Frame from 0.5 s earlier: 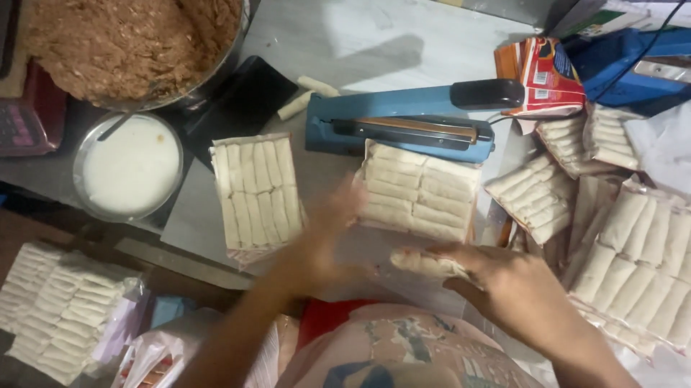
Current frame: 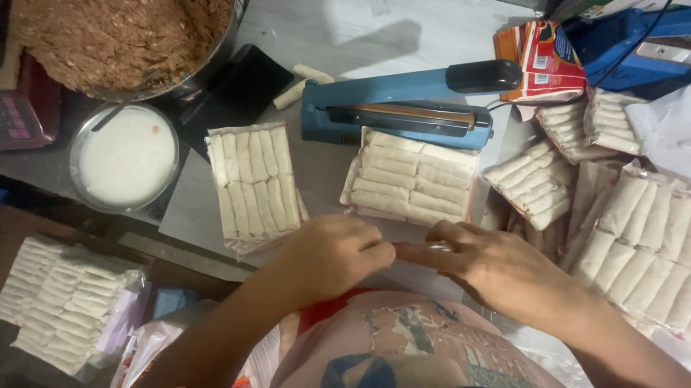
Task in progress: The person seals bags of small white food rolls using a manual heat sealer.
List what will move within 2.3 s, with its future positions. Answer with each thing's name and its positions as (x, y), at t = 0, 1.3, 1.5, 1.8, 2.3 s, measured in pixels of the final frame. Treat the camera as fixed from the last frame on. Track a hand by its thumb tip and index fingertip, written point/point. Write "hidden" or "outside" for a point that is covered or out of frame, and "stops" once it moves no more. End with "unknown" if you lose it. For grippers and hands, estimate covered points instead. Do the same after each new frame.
clear bag of white rolls: (434, 249) (402, 176) (398, 182) (394, 182) (389, 186)
blue heat sealer with black handle: (402, 106) (402, 106) (402, 106) (402, 106) (371, 120)
left hand: (384, 257)/(376, 259) (399, 160)/(392, 129) (435, 208)/(430, 141) (433, 207)/(428, 147) (430, 208)/(423, 148)
right hand: (469, 256)/(397, 251) (408, 114)/(425, 111) (413, 118)/(433, 105) (470, 19)/(464, 44) (393, 121)/(422, 118)

